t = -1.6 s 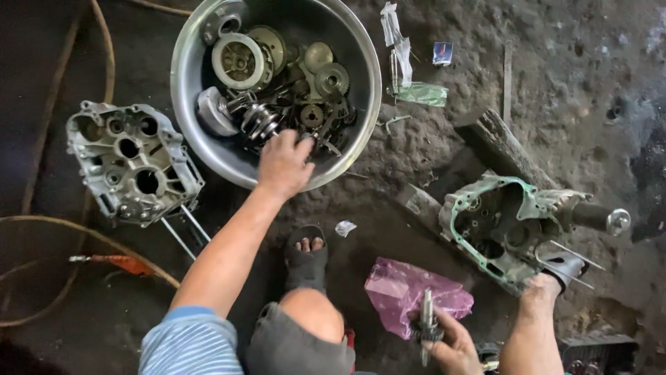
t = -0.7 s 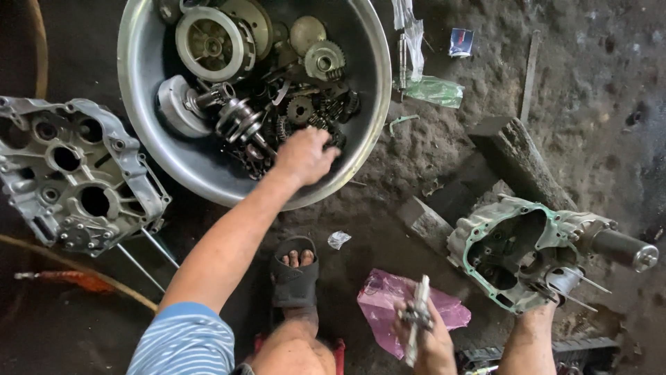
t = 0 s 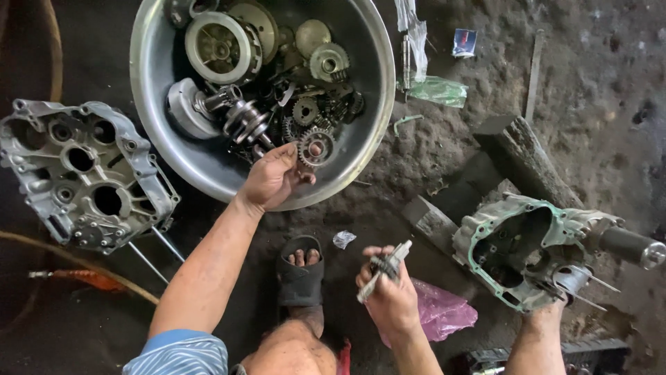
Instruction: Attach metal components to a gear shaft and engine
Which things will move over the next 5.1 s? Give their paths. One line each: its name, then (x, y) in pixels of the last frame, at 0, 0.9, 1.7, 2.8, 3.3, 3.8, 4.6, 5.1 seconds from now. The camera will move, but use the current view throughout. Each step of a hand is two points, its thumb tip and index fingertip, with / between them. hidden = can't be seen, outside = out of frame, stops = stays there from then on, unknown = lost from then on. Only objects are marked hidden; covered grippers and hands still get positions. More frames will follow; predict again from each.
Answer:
steel gear shaft: (384, 270) (365, 212) (363, 217) (369, 248) (352, 249) (356, 238) (353, 235) (365, 250)
large flat gear: (315, 148) (361, 211) (352, 205) (370, 245) (353, 246) (356, 239) (356, 239) (365, 258)
small toothed gear: (291, 128) (291, 128) (291, 128) (291, 128) (286, 135) (289, 161) (349, 214) (364, 244)
left hand: (299, 154)/(315, 154) (372, 235)/(355, 195) (354, 228)/(348, 190) (321, 165)/(314, 154) (275, 131)/(283, 141) (286, 157)/(286, 146) (345, 211)/(349, 197) (348, 192)/(344, 191)
right hand: (381, 276)/(386, 253) (385, 215)/(373, 199) (389, 218)/(368, 213) (380, 225)/(367, 232) (366, 230)/(347, 222) (370, 227)/(353, 223) (362, 240)/(361, 226) (380, 249)/(362, 226)

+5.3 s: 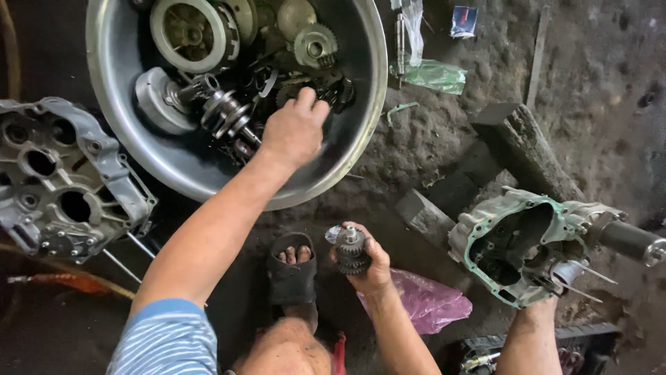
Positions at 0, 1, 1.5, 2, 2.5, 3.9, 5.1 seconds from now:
small toothed gear: (351, 243) (357, 249) (356, 255) (365, 246) (359, 243) stops
medium splined gear: (292, 103) (292, 103) (292, 103) (292, 103) hidden (336, 240) (341, 242)
shaft with dark gear cluster: (298, 128) (230, 177) (220, 158) stops
wide gear with raised hub: (315, 46) (315, 46) (317, 43) (294, 25) stops
left hand: (319, 121)/(317, 112) (250, 193)/(225, 168) (324, 97)/(311, 70) (255, 11)/outside (334, 115)/(330, 83) (279, 116)/(308, 111) (285, 145)/(282, 146)
right hand: (369, 242)/(345, 223) (375, 246)/(352, 229) (375, 255)/(347, 243) (383, 245)/(356, 232) (377, 242)/(352, 231) (374, 236)/(348, 226) (381, 234)/(351, 226)

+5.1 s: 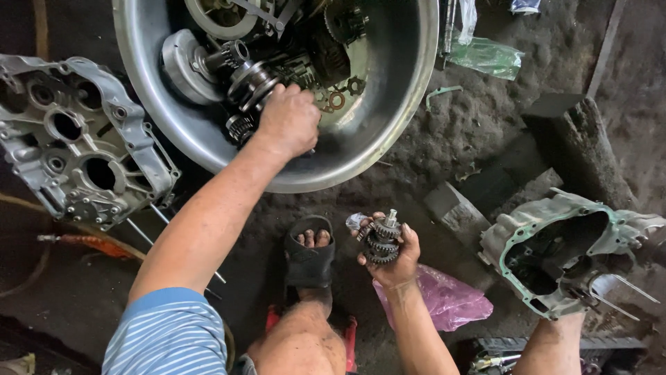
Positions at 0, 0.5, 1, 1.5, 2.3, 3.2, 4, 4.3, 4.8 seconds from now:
steel gear shaft: (384, 239) (394, 231) (382, 229) (380, 227) (380, 223) (376, 230) (384, 230) (383, 231) (388, 228)
small toothed gear: (387, 230) (397, 223) (381, 224) (379, 222) (376, 220) (372, 226) (380, 227) (379, 226) (386, 222)
medium splined gear: (365, 231) (373, 219) hidden hidden hidden hidden hidden hidden hidden
left hand: (313, 124)/(310, 125) (322, 135)/(311, 132) (368, 197)/(362, 204) (372, 208)/(365, 215) (370, 222)/(376, 208) (368, 221)/(363, 218) (346, 148)/(343, 147) (306, 81)/(314, 87) (331, 91)/(345, 61)
right hand: (407, 226)/(376, 214) (422, 225)/(386, 204) (394, 237)/(380, 203) (390, 237)/(377, 204) (372, 237)/(378, 206) (359, 239)/(374, 210) (376, 242)/(385, 210) (380, 239)/(386, 213) (392, 236)/(391, 210)

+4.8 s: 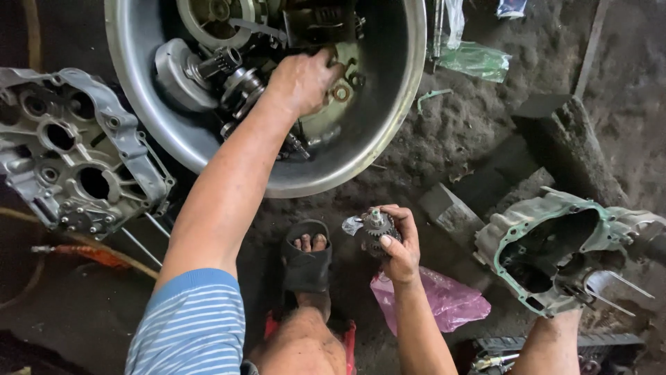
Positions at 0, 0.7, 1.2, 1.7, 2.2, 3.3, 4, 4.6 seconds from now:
steel gear shaft: (380, 231) (373, 236) (367, 236) (365, 239) (366, 247) outside outside outside
small toothed gear: (378, 225) (371, 229) (365, 228) (362, 232) (364, 241) outside outside outside
crankshaft with connecting rod: (242, 92) (242, 92) (242, 92) (242, 92) (244, 96) (263, 236) outside outside
left hand: (320, 97)/(333, 67) (351, 131)/(333, 100) (370, 122)/(352, 96) (381, 99)/(360, 74) (301, 141)/(301, 140) outside/(107, 171) unknown
right hand: (383, 239)/(383, 213) (376, 243)/(377, 218) (372, 242)/(372, 216) (371, 245)/(371, 220) (374, 254)/(372, 227) outside/(437, 354) outside outside

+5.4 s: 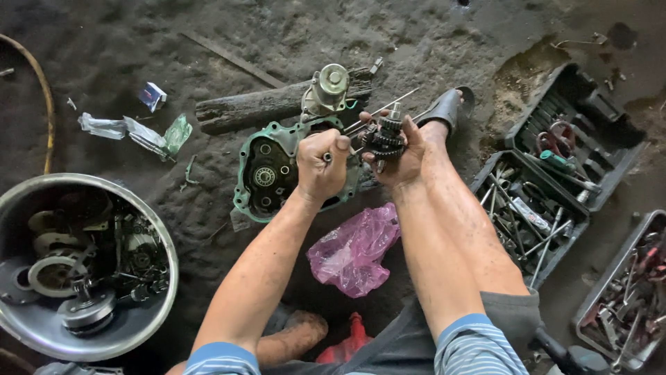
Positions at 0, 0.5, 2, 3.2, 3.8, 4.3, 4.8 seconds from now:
steel gear shaft: (386, 135) (387, 136) (273, 320) (263, 307) (270, 302) (265, 306) (275, 301)
large flat gear: (384, 145) (386, 146) hidden (266, 315) (273, 309) (269, 313) (279, 307)
small toothed gear: (390, 125) (391, 126) (272, 312) (260, 301) (267, 296) (262, 299) (272, 293)
medium splined gear: hidden hidden (266, 334) (255, 319) (262, 313) (258, 317) (268, 313)
left hand: (344, 134)/(340, 160) (348, 130)/(335, 164) (124, 294)/(128, 293) (129, 284)/(130, 281) (145, 264)/(148, 263) (123, 242)/(124, 249) (168, 262)/(163, 241)
right hand: (408, 118)/(383, 113) (409, 117)/(385, 114) (279, 302)/(263, 303) (261, 294)/(257, 295) (268, 287)/(263, 289) (263, 290)/(258, 293) (272, 285)/(268, 288)

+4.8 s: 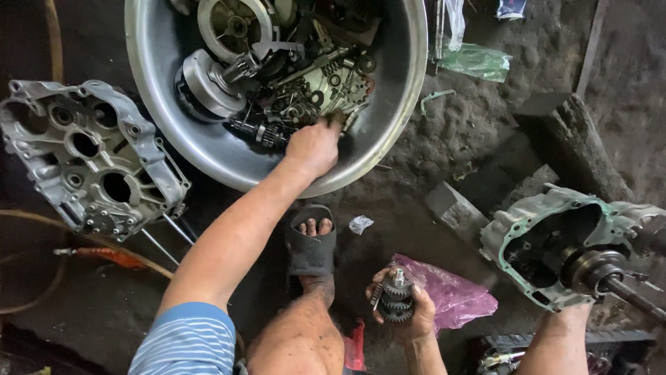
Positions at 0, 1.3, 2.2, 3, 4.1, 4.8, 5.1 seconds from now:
left hand: (327, 143)/(340, 117) (371, 138)/(351, 114) (363, 155)/(342, 120) (285, 117)/(283, 111) (330, 93)/(327, 90) (275, 107)/(279, 106) (294, 113)/(304, 114)
right hand: (414, 288)/(392, 275) (405, 281)/(382, 269) stops

